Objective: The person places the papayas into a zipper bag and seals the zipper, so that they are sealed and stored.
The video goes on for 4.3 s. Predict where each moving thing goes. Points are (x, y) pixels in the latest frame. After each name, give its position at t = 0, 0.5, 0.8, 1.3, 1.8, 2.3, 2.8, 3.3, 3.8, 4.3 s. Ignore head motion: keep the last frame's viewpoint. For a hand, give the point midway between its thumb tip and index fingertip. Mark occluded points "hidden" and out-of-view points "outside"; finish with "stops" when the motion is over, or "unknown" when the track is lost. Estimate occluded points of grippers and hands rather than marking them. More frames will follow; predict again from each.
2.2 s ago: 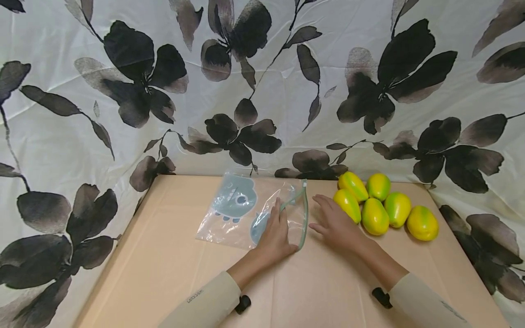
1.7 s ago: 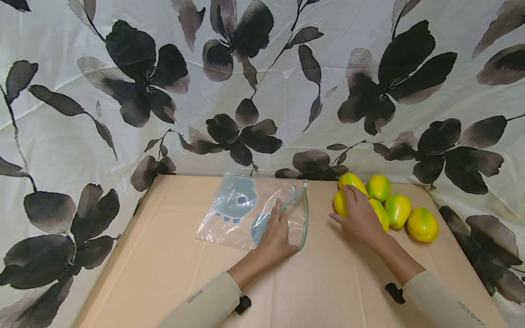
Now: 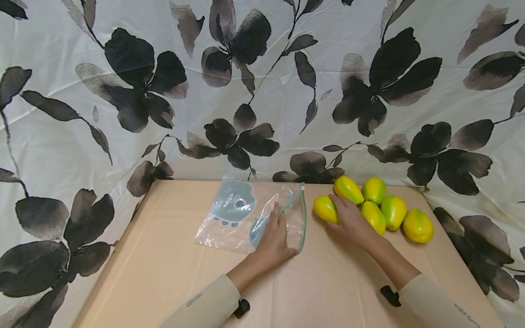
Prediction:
yellow-green papaya: (327, 210) (314, 211) (309, 212) (301, 211) (295, 208) (284, 205) (276, 202) stops
right hand: (329, 210) (316, 212) (311, 211) (304, 210) (301, 211) (298, 209) (291, 209) (304, 206) (331, 193) (344, 184)

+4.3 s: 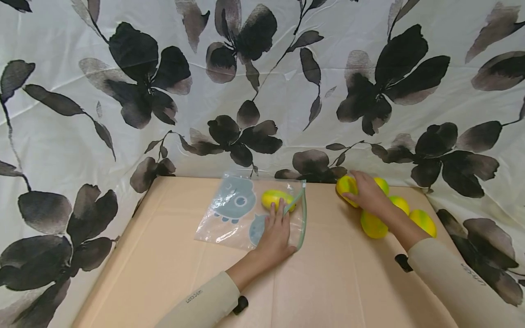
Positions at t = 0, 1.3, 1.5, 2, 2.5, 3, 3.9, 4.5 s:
yellow-green papaya: (349, 190) (341, 188) (341, 187) (342, 186) (342, 189) (332, 205) (313, 211) (303, 209)
right hand: (347, 183) (339, 189) (340, 189) (343, 186) (344, 189) (334, 206) (316, 212) (309, 212)

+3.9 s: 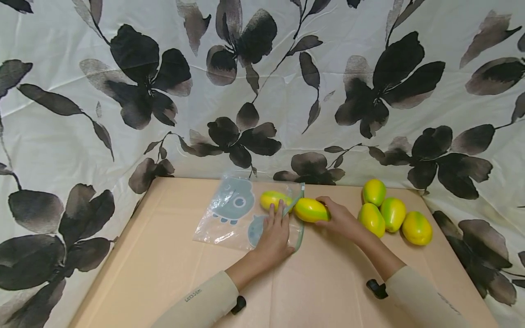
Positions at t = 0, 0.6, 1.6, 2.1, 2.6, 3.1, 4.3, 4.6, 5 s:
yellow-green papaya: (312, 210) (304, 211) (293, 198) (290, 203) stops
yellow-green papaya: (372, 220) (372, 220) (372, 220) (372, 220) (372, 220) (372, 220) (368, 218) (364, 219) (351, 215)
right hand: (315, 212) (308, 211) (301, 204) (304, 205) (318, 205) (353, 206) (365, 223) (362, 223) (350, 217)

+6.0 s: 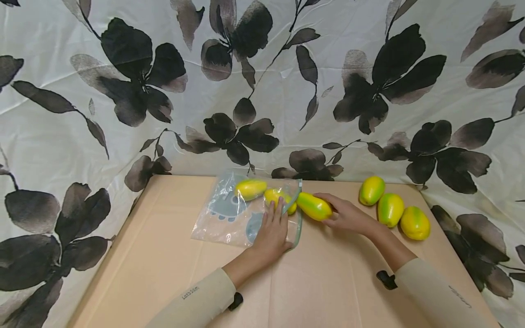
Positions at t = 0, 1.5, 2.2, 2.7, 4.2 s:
yellow-green papaya: (314, 207) (289, 203) (279, 199) stops
right hand: (318, 209) (299, 205) (296, 202) (309, 200) (368, 182)

